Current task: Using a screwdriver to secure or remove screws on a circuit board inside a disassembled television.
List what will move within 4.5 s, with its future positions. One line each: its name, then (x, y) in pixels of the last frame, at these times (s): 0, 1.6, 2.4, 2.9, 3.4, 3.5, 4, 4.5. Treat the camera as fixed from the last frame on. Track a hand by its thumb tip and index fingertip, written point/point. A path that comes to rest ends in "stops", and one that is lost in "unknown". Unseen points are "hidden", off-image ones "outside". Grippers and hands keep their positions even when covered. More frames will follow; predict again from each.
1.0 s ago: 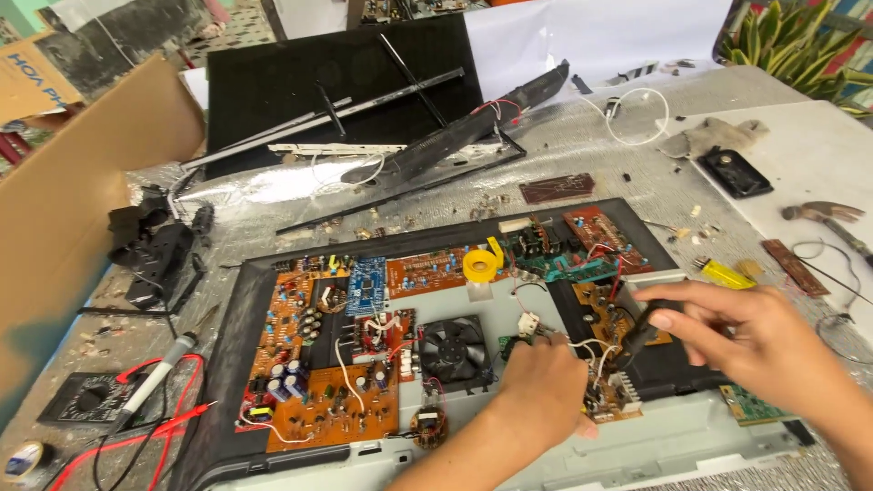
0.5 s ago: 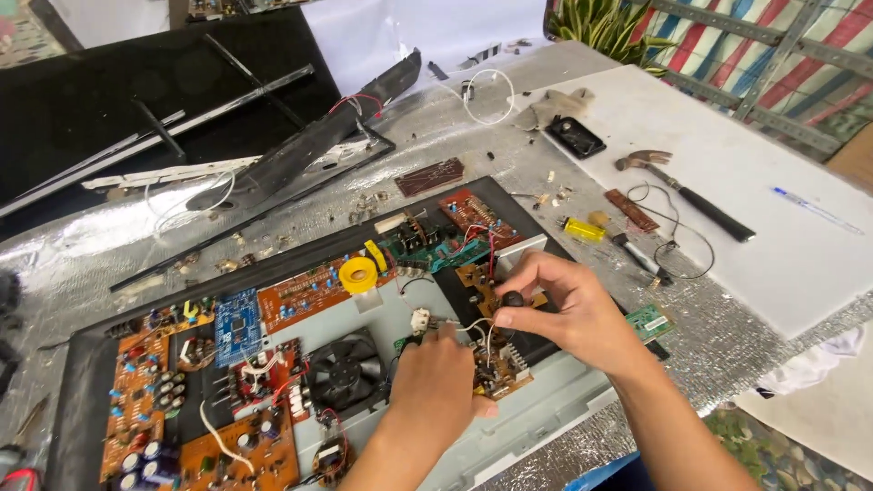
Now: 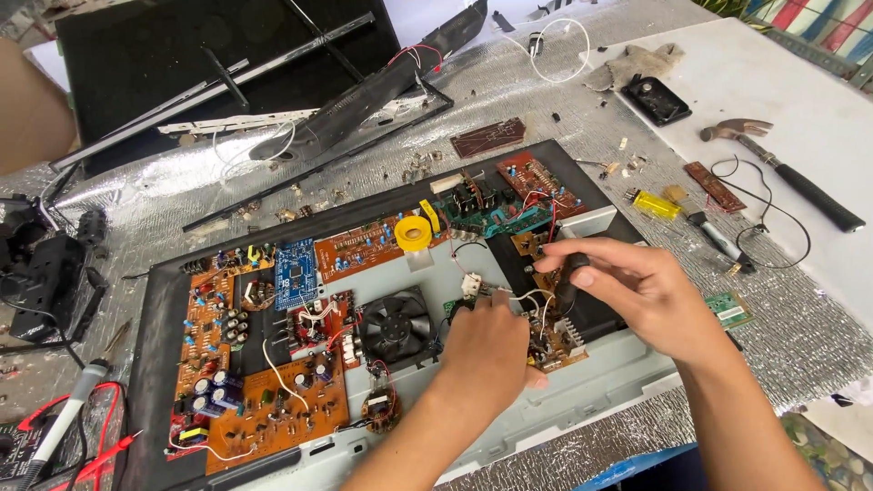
black-handled screwdriver: (567, 284) (574, 277) (561, 306) (565, 306) (568, 298) (566, 298) (556, 308) (558, 297)
left hand: (547, 383)/(506, 347) (530, 396)/(506, 352) (537, 405)/(490, 367) (540, 401)/(499, 362) stops
right hand: (572, 278)/(550, 255) (594, 257)/(569, 247) (579, 304)/(566, 287) (579, 307)/(604, 281) (567, 305)/(598, 280) (566, 304)/(598, 281) (552, 312)/(575, 291) (576, 298)/(574, 282)

